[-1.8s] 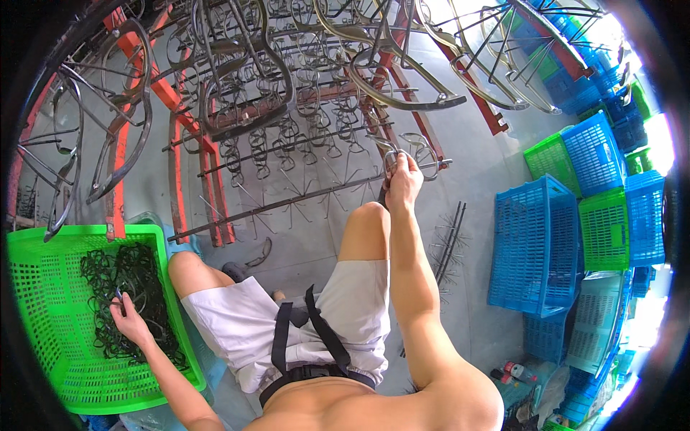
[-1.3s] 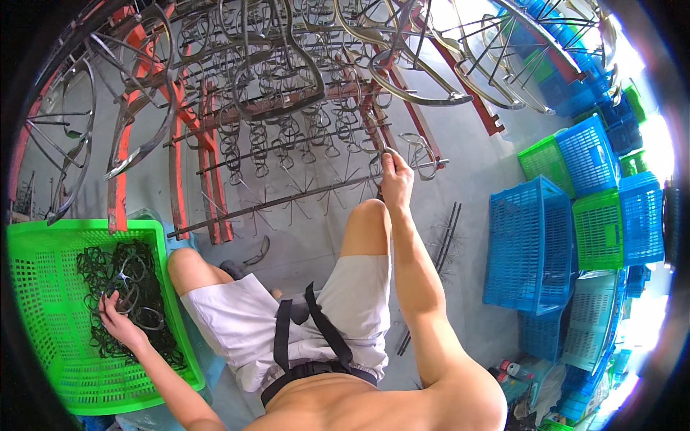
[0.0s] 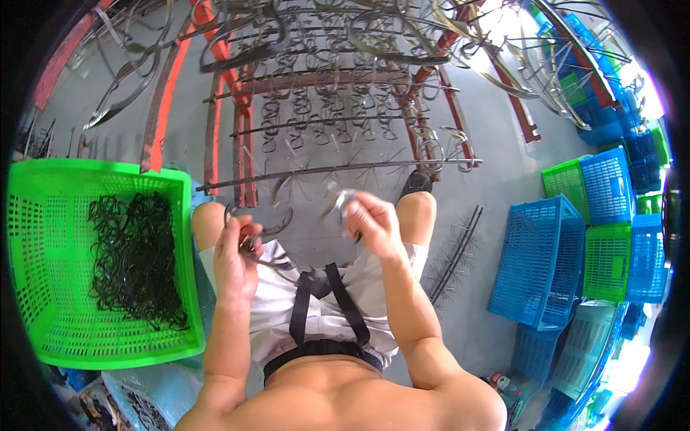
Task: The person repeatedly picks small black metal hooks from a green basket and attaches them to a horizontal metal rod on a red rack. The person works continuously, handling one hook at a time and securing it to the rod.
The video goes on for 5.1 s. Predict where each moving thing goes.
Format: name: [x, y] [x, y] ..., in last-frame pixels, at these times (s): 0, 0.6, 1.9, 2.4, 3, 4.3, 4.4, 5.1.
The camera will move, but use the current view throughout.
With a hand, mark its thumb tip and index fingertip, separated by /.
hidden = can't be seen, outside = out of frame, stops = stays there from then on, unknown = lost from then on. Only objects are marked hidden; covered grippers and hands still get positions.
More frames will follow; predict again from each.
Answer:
dark eyeglass frame: [340, 207] [401, 148] [392, 150] [392, 151] [391, 152] [396, 150] [394, 150] [384, 152]
bunch of dark eyeglass frames: [257, 242] [281, 265] [270, 250] [286, 236] [288, 237] [304, 239] stops
left hand: [229, 221]/[245, 224] [276, 258]/[281, 237] [261, 240]/[254, 228] [279, 232]/[274, 220] [281, 235]/[279, 223] [297, 236]/[295, 226] [295, 237]/[293, 226] [301, 236]/[298, 224]
right hand: [352, 202]/[345, 205] [411, 147]/[406, 146] [401, 144]/[400, 144] [401, 144]/[400, 145] [400, 143]/[401, 142] [404, 152]/[399, 151] [404, 151]/[399, 150] [392, 149]/[392, 147]

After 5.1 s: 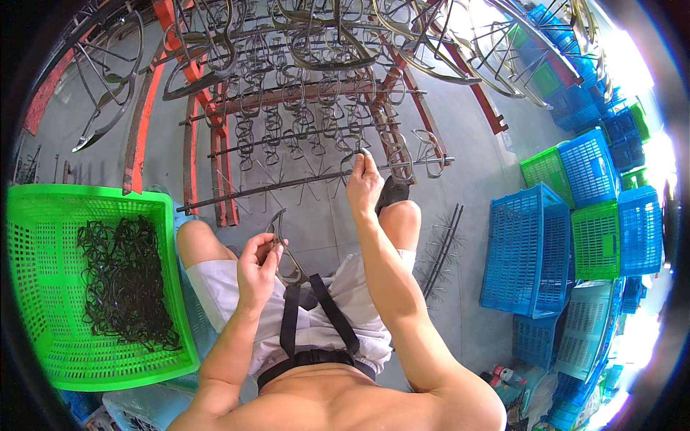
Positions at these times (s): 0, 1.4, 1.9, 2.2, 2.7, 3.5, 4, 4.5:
right hand: [361, 155]/[361, 154] [370, 150]/[372, 147] [370, 158]/[368, 159] [376, 159]/[372, 159] [360, 156]/[360, 156] [366, 154]/[369, 150] [367, 153]/[366, 152] [365, 158]/[364, 159]

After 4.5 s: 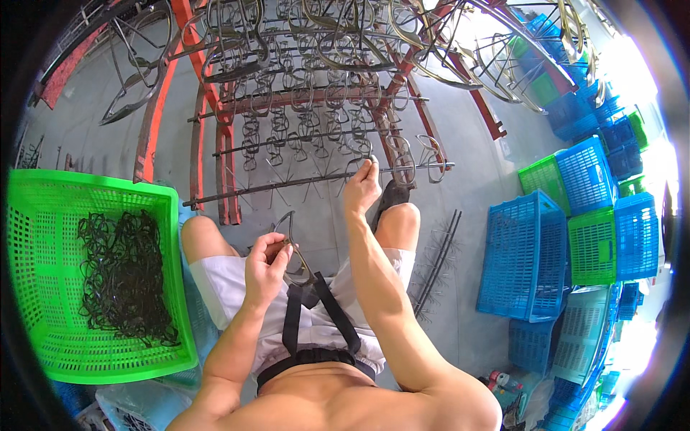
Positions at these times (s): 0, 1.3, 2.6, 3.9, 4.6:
bunch of dark eyeglass frames: [294, 252] [292, 250] [313, 259] [360, 214] [264, 257]
left hand: [287, 248]/[283, 238] [286, 249]/[282, 240] [315, 244]/[319, 237] [358, 184]/[357, 188] [250, 244]/[244, 231]
right hand: [369, 161]/[369, 162] [378, 159]/[374, 159] [362, 170]/[369, 159] [373, 172]/[373, 168] [351, 172]/[346, 171]

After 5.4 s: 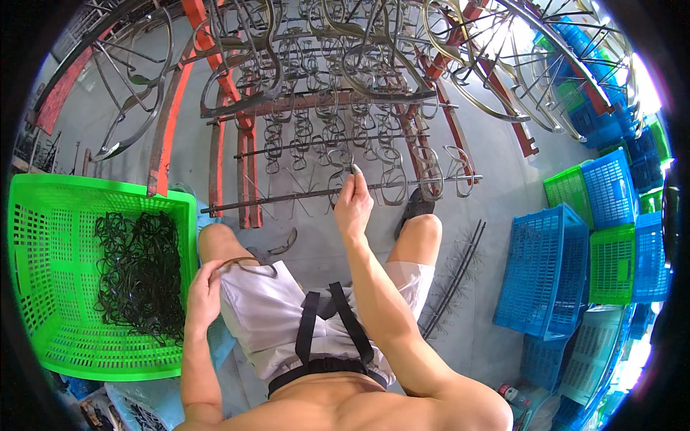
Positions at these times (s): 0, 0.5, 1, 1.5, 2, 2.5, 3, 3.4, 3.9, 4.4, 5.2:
bunch of dark eyeglass frames: [244, 268] [260, 273] [278, 235] [323, 185] [306, 185] [317, 186] stops
bunch of dark eyeglass frames: hidden hidden hidden hidden [171, 252] [151, 239] [237, 246] [214, 255] [248, 221] stops
dark eyeglass frame: hidden hidden hidden hidden hidden hidden hidden [280, 210] [275, 194] [266, 194] [271, 200]
left hand: [220, 275]/[220, 262] [240, 273]/[244, 258] [239, 210]/[249, 200] [177, 250]/[164, 250] [178, 256]/[174, 260] [145, 258]/[141, 246] [219, 267]/[216, 246] [214, 219]/[221, 212] [247, 188]/[254, 190] [245, 189]/[254, 195] [251, 191]/[255, 198]
right hand: [351, 176]/[353, 171] [360, 175]/[362, 170] [304, 226]/[293, 220] [330, 173]/[321, 184] [308, 180]/[315, 172] [317, 177]/[322, 172] [256, 236]/[273, 213] [282, 198]/[281, 203] [284, 185]/[281, 190] [268, 187]/[275, 178] [273, 193]/[278, 188]

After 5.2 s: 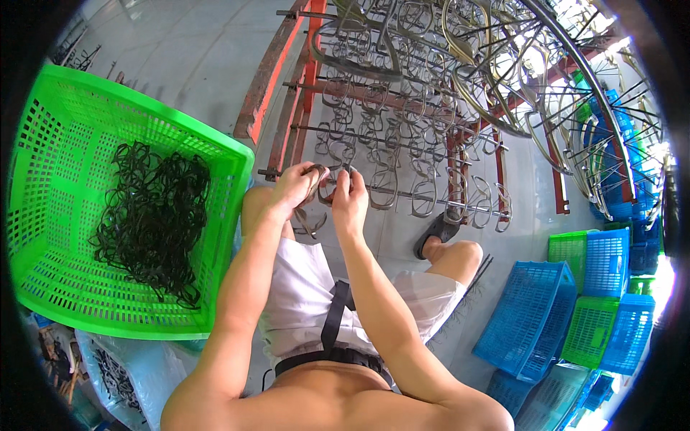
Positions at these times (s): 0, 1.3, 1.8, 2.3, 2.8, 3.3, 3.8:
dark eyeglass frame: hidden [503, 212] [496, 212] [490, 208] stops
bunch of dark eyeglass frames: hidden hidden [146, 213] [163, 209] [160, 210] [177, 205] [173, 203]
left hand: [321, 168]/[322, 176] [175, 216]/[169, 218] [151, 224]/[146, 221] [152, 208]/[154, 204] [146, 212]/[148, 210] [164, 205]/[167, 202] [159, 201]/[161, 197]
right hand: [344, 177]/[344, 173] [516, 232]/[507, 231] [507, 220]/[503, 220] [504, 213]/[500, 212] [498, 211]/[494, 207] stops

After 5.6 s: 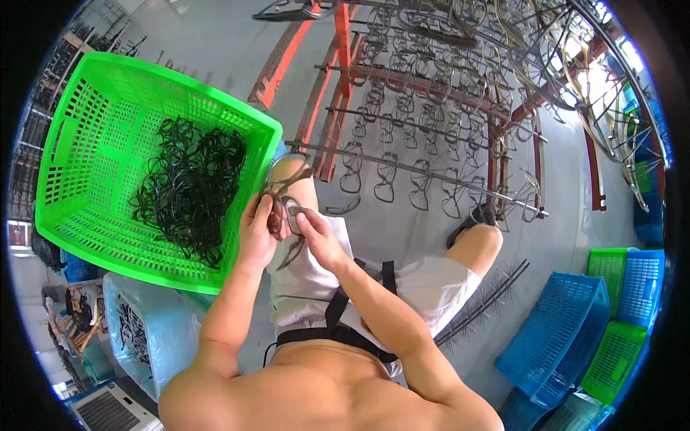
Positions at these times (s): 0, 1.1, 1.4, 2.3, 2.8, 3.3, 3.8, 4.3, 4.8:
bunch of dark eyeglass frames: [286, 207] [417, 212] [420, 208] [407, 206] [409, 203] [404, 202] [388, 217] [384, 212] [378, 193]
dark eyeglass frame: hidden [507, 186] [501, 185] [502, 182] [501, 185] [510, 200] stops
dark eyeglass frame: hidden hidden hidden hidden hidden [413, 244] [480, 173] [467, 176] [467, 169]
left hand: [267, 195]/[278, 194] [393, 212]/[401, 207] [394, 209]/[400, 204] [381, 210]/[387, 207] [380, 207]/[389, 201] [395, 229]/[404, 211] [374, 231]/[378, 210] [372, 237]/[372, 223] [382, 208]/[382, 199]
right hand: [301, 214]/[290, 211] [518, 194]/[513, 189] [514, 189]/[508, 187] [512, 189]/[507, 188] [509, 188]/[503, 185] [427, 241]/[425, 232] [491, 181]/[484, 179] [476, 176]/[469, 175] [477, 176]/[471, 176]

